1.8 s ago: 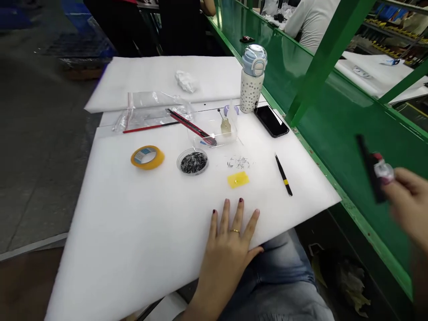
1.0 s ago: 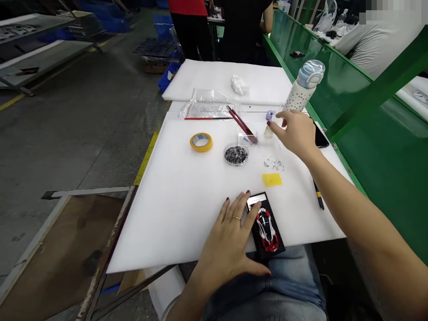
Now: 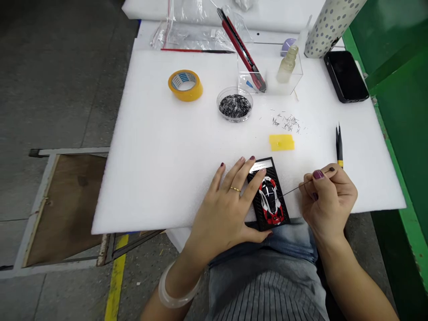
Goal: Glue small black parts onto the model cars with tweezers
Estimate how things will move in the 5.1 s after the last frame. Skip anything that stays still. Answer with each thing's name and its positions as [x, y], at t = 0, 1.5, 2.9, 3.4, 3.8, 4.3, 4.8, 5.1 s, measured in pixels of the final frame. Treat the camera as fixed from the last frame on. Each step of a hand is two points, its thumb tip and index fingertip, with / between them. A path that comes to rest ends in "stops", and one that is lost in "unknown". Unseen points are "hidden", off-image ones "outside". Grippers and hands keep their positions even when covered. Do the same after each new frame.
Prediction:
thin glue needle with dark ball tip: [306, 182] [303, 40] stops
black smartphone: [346, 76] [346, 76] [346, 76] [346, 76] [346, 76] [352, 68] [370, 57] [358, 65]
left hand: [269, 231]/[263, 171] [263, 228]/[264, 175] [258, 207]/[266, 169] [258, 213]/[249, 162] unknown
right hand: [312, 168]/[318, 187] [330, 150]/[321, 127] [352, 94]/[354, 71] [357, 92]/[349, 79] [351, 98]/[341, 82] [322, 101]/[360, 73] [328, 99]/[366, 71] [327, 97]/[360, 75]

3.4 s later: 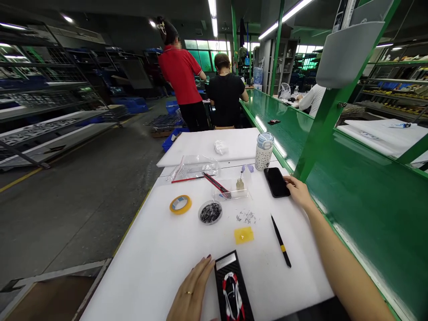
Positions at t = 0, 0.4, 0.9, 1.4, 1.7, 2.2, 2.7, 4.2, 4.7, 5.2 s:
black tweezers with yellow band: [281, 242] [281, 242] [281, 242] [281, 242] [281, 242] [281, 242] [281, 242] [281, 242] [281, 242] [285, 227]
right hand: [288, 184]/[281, 177] [285, 189]/[277, 180] [270, 192]/[285, 174] [271, 192]/[284, 175] [271, 190]/[285, 174] [274, 180]/[274, 176] [241, 171]/[242, 174] [241, 169]/[242, 174] [242, 182]/[244, 176] [269, 214]/[264, 210]

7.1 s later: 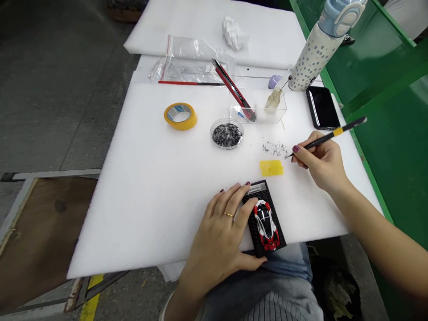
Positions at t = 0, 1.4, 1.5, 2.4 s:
black tweezers with yellow band: [328, 136] [333, 231] [334, 234] [333, 238]
left hand: [263, 253]/[256, 201] [289, 270]/[257, 192] [289, 271]/[257, 192] [291, 280]/[256, 193]
right hand: [290, 146]/[301, 150] [296, 216]/[308, 228] [295, 218]/[307, 229] [287, 222]/[302, 234]

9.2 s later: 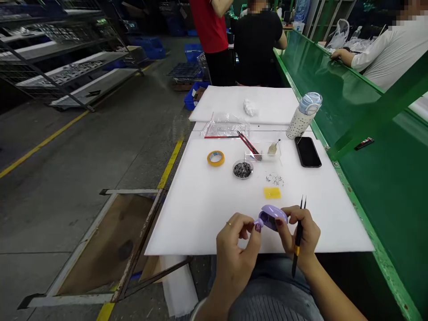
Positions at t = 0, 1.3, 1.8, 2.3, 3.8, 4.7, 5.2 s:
red and white model car on black base: [364, 143] [364, 143] [372, 151] [400, 181] [263, 229] stops
black tweezers with yellow band: [298, 239] [363, 247] [393, 227] [421, 209] [306, 228] [304, 158] [314, 170]
thin glue needle with dark ball tip: [278, 143] [278, 143] [278, 143] [278, 143] [282, 221] [284, 140] [272, 144]
purple earbud case: [273, 217] [210, 146] stops
left hand: [256, 224]/[255, 236] [204, 161]/[202, 158] unknown
right hand: [279, 217]/[290, 226] [343, 221]/[332, 227] [361, 147]/[374, 150] [389, 194]/[409, 200] [287, 208]/[295, 220] [295, 136]/[295, 144] [306, 152]/[286, 161]

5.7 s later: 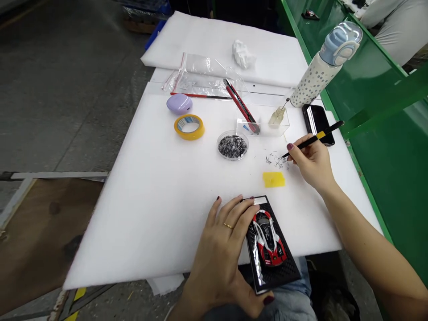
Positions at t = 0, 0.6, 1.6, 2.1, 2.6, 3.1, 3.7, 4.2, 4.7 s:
red and white model car on black base: [270, 242] [267, 242] [268, 243] [273, 240] [273, 240] [273, 239] [273, 240] [274, 240] [294, 233]
black tweezers with yellow band: [313, 139] [312, 142] [309, 170] [331, 218] [327, 240] [324, 239] [325, 239] [329, 234] [343, 254]
left hand: [273, 303]/[258, 208] [264, 267]/[257, 208] [273, 296]/[258, 209] [285, 292]/[260, 207] [280, 276]/[259, 207] [283, 281]/[260, 206] [282, 289]/[259, 206] [288, 293]/[259, 207] [312, 256]/[283, 210]
right hand: [285, 143]/[292, 150] [288, 148]/[296, 150] [280, 174]/[286, 177] [308, 208]/[315, 215] [302, 228]/[309, 239] [298, 230]/[303, 239] [298, 230]/[304, 239] [313, 227]/[316, 230] [311, 245]/[318, 237]

